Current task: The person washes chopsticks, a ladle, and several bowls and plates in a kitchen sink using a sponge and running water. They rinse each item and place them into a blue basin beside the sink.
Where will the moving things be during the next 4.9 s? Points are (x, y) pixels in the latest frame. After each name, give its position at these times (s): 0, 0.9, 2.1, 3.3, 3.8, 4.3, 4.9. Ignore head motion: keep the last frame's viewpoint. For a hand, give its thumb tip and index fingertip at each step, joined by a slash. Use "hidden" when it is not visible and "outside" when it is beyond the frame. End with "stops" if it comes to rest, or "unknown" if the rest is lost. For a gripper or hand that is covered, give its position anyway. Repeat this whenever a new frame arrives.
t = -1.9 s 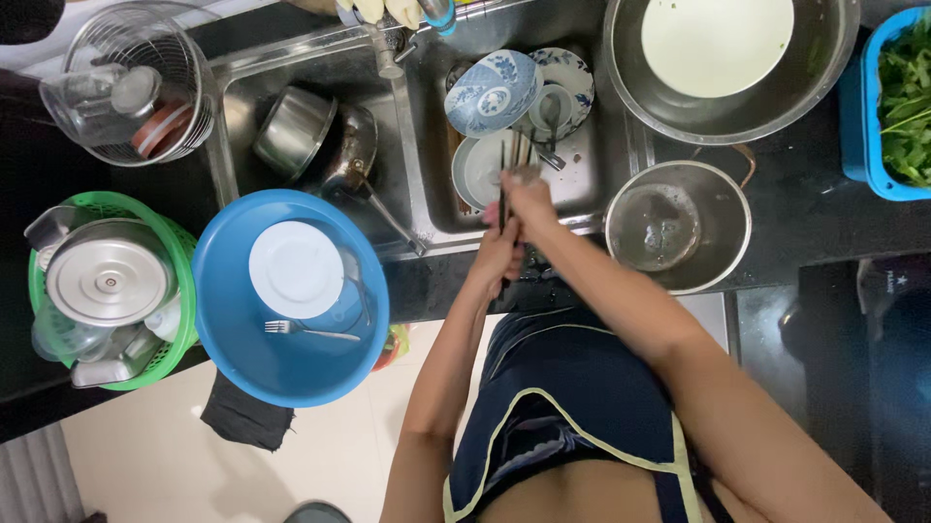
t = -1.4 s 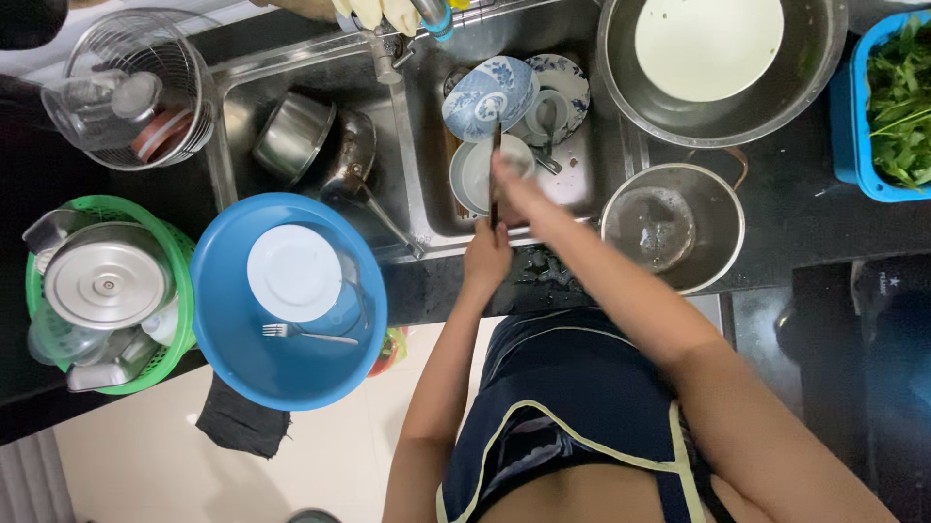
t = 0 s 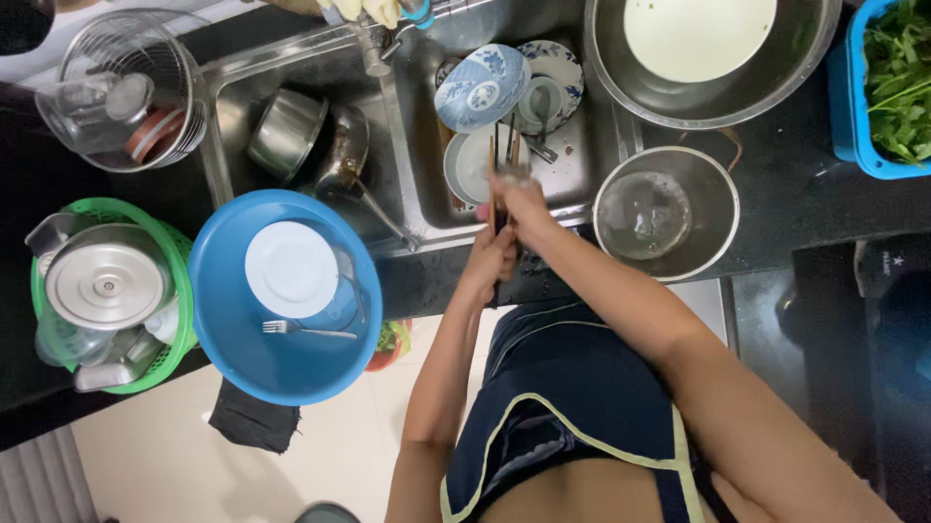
bundle of chopsticks: (502, 196) (512, 153) (514, 192) (500, 177) (500, 179) (510, 165) (510, 166)
brownish scrubbing sponge: (514, 177) (523, 151) (529, 150) (519, 186) (520, 150) (513, 129) (520, 182)
left hand: (511, 227)/(508, 238) (462, 214)/(499, 213) (523, 233)/(524, 252) (516, 225)/(509, 233) (506, 222)/(514, 224) (524, 229)/(527, 238) (510, 216)/(519, 226)
right hand: (493, 173)/(491, 183) (491, 160)/(492, 156) (507, 154)/(505, 161) (497, 180)/(494, 190) (495, 159)/(496, 161) (488, 138)/(492, 149) (496, 200)/(499, 206)

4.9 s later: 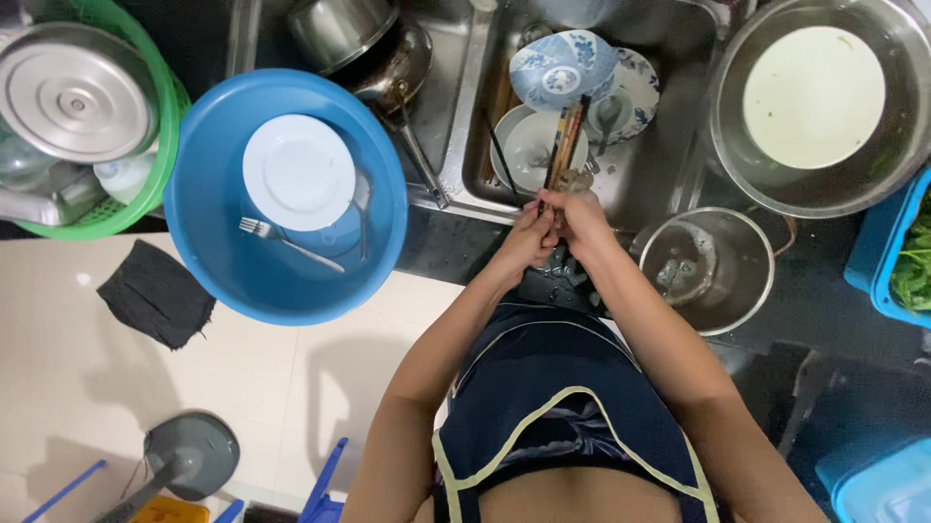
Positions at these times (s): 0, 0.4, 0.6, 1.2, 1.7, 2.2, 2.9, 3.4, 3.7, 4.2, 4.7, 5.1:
bundle of chopsticks: (560, 164) (511, 157) (510, 145) (505, 131) (502, 119) stops
brownish scrubbing sponge: (575, 183) (567, 170) (583, 175) (604, 180) (624, 191) (615, 191) (592, 157) (595, 149) (585, 166) (557, 182) (591, 190) (553, 190)
metal fork: (289, 243) (289, 243) (289, 243) (289, 243) (293, 227) (284, 268) (575, 176) (577, 171) (562, 155) (553, 166) (569, 158) (546, 164)
left hand: (549, 211)/(552, 224) (517, 190)/(521, 205) (515, 191)/(517, 203) (478, 172)/(461, 158) (301, 233)/(286, 227) (287, 261)/(298, 271) (559, 206)/(568, 214) (565, 195)/(568, 209) (555, 188)/(559, 199) (535, 135)/(543, 142) (477, 146)/(467, 152) (379, 223)/(356, 228)
right hand: (544, 190)/(542, 197) (541, 183)/(537, 184) (555, 186)/(552, 184) (569, 188)/(568, 180) (586, 196)/(588, 184) (578, 198)/(581, 184) (577, 150)/(581, 149) (576, 143)/(576, 147) (583, 146)/(568, 157) (535, 194)/(538, 196) (574, 200)/(576, 197) (548, 204)/(568, 191)

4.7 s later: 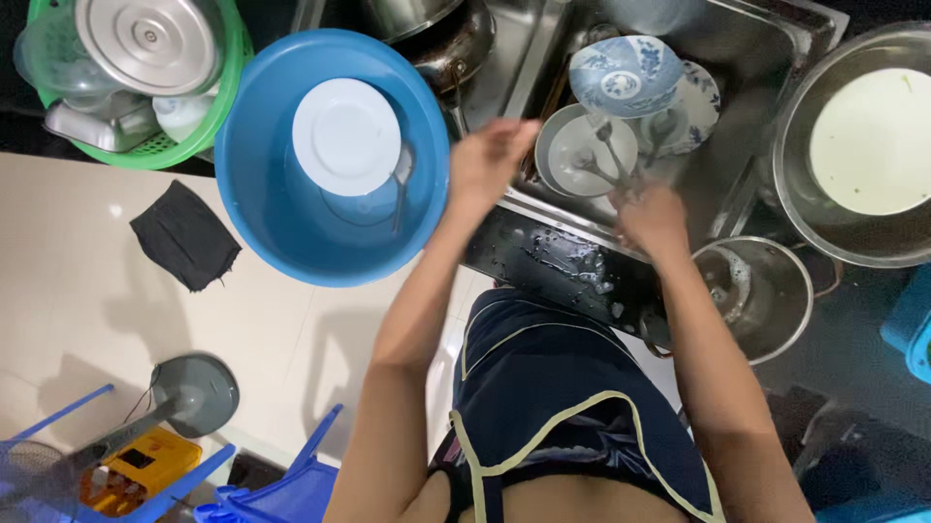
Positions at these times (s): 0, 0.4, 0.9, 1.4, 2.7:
brownish scrubbing sponge: (628, 193) (587, 189) (588, 185) (599, 171) (653, 166)
metal fork: (614, 157) (590, 160) (590, 160) hidden hidden
metal spoon: (402, 182) (398, 174) (386, 186) (577, 185) (613, 166)
left hand: (522, 131)/(509, 137) (408, 197)/(385, 198) (380, 196)/(379, 199) (574, 229)/(576, 217) (594, 196)/(588, 199)
right hand: (609, 201)/(611, 199) (581, 202)/(602, 192) (569, 198)/(595, 175) (582, 164)/(607, 140) (690, 155)/(636, 148)

